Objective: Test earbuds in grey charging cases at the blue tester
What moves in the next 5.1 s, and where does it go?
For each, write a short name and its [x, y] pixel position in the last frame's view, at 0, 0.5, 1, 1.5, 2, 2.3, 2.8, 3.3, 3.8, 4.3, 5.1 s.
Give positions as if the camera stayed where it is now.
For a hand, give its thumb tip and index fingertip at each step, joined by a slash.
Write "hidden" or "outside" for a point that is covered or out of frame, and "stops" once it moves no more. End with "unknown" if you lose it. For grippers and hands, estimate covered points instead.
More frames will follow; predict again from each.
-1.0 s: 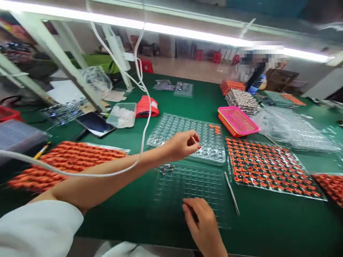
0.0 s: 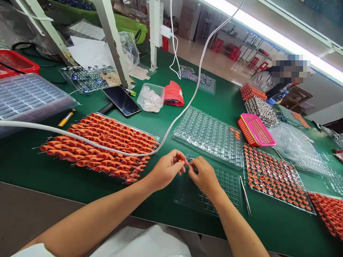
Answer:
orange plastic earbud shell: [186, 163] [194, 184] [198, 181] hidden hidden hidden [202, 179] [202, 182] [204, 184] [205, 185] [208, 186]
small circuit board with wire: [190, 165] [207, 191] [209, 188] [210, 195] [213, 199] [214, 199] [215, 189] [212, 186] [211, 186] [208, 186] [212, 188]
left hand: [186, 162]/[186, 161] [210, 191]/[201, 195] [214, 189]/[203, 191] [205, 191]/[203, 196] [203, 189]/[202, 196] [201, 185]/[201, 189] [203, 183]/[207, 180] [202, 185]/[207, 182] [204, 186]/[210, 181] [204, 187]/[211, 182] [206, 186]/[209, 185]
right hand: [192, 167]/[191, 169] [209, 199]/[208, 196] [210, 195]/[211, 189] [212, 194]/[210, 198] [213, 193]/[211, 196] [217, 192]/[214, 195] [217, 193]/[217, 190] [215, 191]/[214, 188] [214, 191]/[213, 188] [211, 191]/[208, 186] [213, 193]/[212, 185]

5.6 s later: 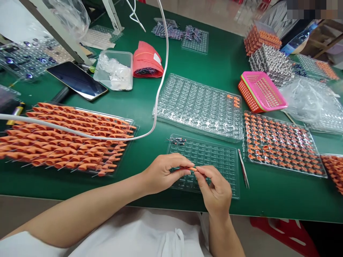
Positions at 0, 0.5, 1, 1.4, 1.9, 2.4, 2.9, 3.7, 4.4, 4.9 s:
orange plastic earbud shell: [193, 169] [192, 170] [192, 169] [191, 167] [93, 142] [98, 145] hidden hidden hidden hidden
orange plastic earbud shell: [237, 106] [237, 106] [237, 106] [237, 106] [237, 106] [237, 106] [237, 106] [243, 102] [176, 163] [176, 163]
left hand: [190, 172]/[196, 168] [190, 173]/[196, 170] [190, 173]/[195, 169] [189, 171]/[192, 166] [107, 140]/[110, 138] [106, 145]/[104, 147] [207, 117]/[209, 115] [246, 105]/[241, 106] [172, 164]/[178, 165] [173, 166]/[178, 166]
right hand: [198, 174]/[196, 170] [198, 175]/[196, 172] [198, 175]/[196, 172] [199, 174]/[198, 166] [198, 176]/[197, 170] [197, 178]/[194, 173] [200, 181]/[195, 178] [208, 179]/[203, 177] [187, 153]/[184, 154] [183, 144]/[181, 147]

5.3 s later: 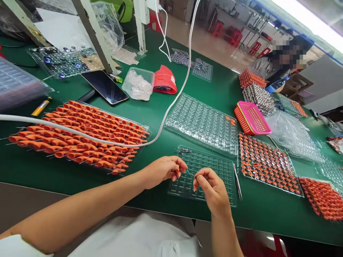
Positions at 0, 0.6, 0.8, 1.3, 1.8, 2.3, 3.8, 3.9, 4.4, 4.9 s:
orange plastic earbud shell: [180, 169] hidden hidden hidden hidden hidden [196, 169] stops
small circuit board with wire: [195, 187] [197, 178] [196, 175] [196, 179] [201, 189] [205, 183] [201, 177] [205, 177] [203, 175] [203, 174]
left hand: [182, 170]/[186, 169] [201, 178]/[191, 181] [198, 175]/[190, 179] [195, 179]/[194, 182] [193, 178]/[191, 183] [192, 174]/[197, 168] [198, 172]/[197, 172] stops
right hand: [199, 175]/[197, 176] [199, 183]/[197, 179] [198, 181]/[196, 177] [200, 181]/[197, 182] [203, 179]/[201, 182] [209, 178]/[206, 178] [210, 179]/[208, 179] [210, 178]/[208, 179] [208, 178]/[206, 179] [206, 177]/[205, 178]

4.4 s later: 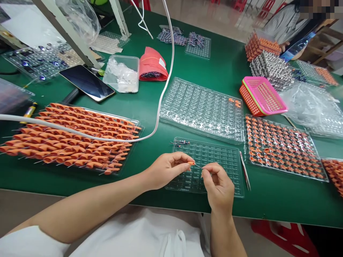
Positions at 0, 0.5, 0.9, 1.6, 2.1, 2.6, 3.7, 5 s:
small circuit board with wire: [201, 168] [201, 167] [201, 168] [199, 167] [197, 167] hidden hidden [193, 169]
right hand: [206, 171]/[204, 172] [205, 170]/[203, 172] [205, 171]/[203, 172] [206, 170]/[203, 172] [202, 171]/[199, 171] [201, 170]/[197, 170] [199, 171]/[195, 170] [198, 171]/[194, 173]

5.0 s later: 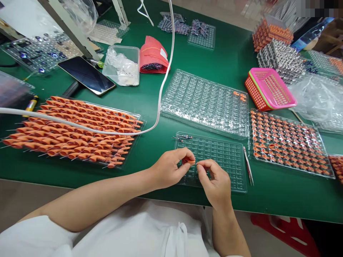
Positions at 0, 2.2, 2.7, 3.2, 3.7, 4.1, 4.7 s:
small circuit board with wire: [196, 164] [208, 170] [214, 167] [203, 165] [202, 164] [201, 164] [196, 165]
right hand: [201, 166]/[197, 167] [211, 174]/[209, 171] [219, 173]/[215, 169] [209, 170]/[209, 168] [207, 169]/[206, 168] [204, 168]/[203, 166] [202, 167]/[198, 168]

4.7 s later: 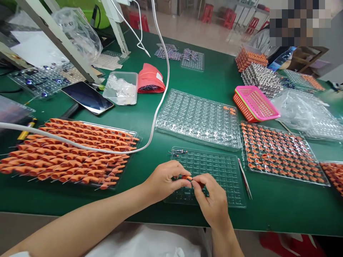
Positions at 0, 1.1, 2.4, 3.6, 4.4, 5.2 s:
left hand: [193, 184]/[192, 178] [192, 187]/[192, 180] [191, 189]/[194, 182] [190, 185]/[191, 175] [186, 181]/[189, 176] [189, 187]/[193, 182]
right hand: [197, 183]/[192, 184] [196, 185]/[191, 184] [194, 187]/[191, 187] [199, 181]/[198, 183] [201, 181]/[198, 183] [229, 186]/[226, 181]

